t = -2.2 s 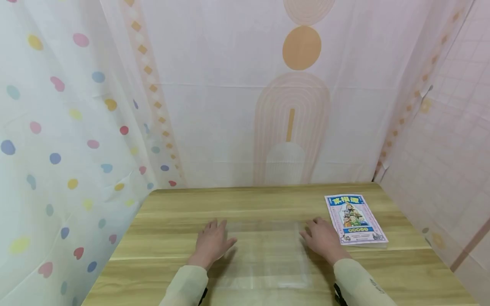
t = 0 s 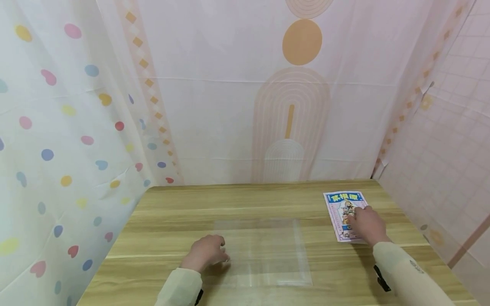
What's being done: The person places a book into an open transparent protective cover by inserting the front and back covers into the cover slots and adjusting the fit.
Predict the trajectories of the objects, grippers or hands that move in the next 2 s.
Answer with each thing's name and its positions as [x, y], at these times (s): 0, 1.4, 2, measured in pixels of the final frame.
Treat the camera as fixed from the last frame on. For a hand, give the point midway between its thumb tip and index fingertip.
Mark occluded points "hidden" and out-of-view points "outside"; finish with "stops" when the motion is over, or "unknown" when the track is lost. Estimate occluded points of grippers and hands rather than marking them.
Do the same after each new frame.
right hand: [341, 215] [352, 214] [348, 222]

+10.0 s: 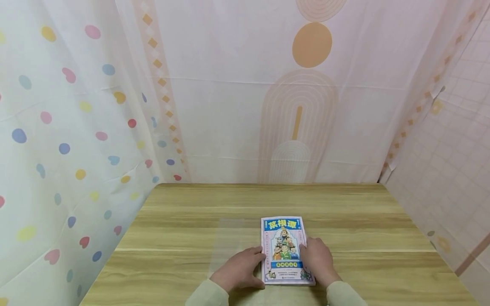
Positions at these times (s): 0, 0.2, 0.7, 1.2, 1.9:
right hand: [293, 244] [293, 242] [293, 239] [292, 239] [295, 232]

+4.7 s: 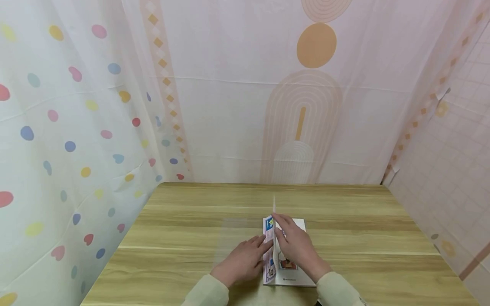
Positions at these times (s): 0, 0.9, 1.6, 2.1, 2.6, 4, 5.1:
left hand: [258, 249] [242, 248] [232, 246] [232, 248] [232, 251] [231, 243] [231, 244]
right hand: [262, 220] [250, 230] [246, 239] [243, 244] stops

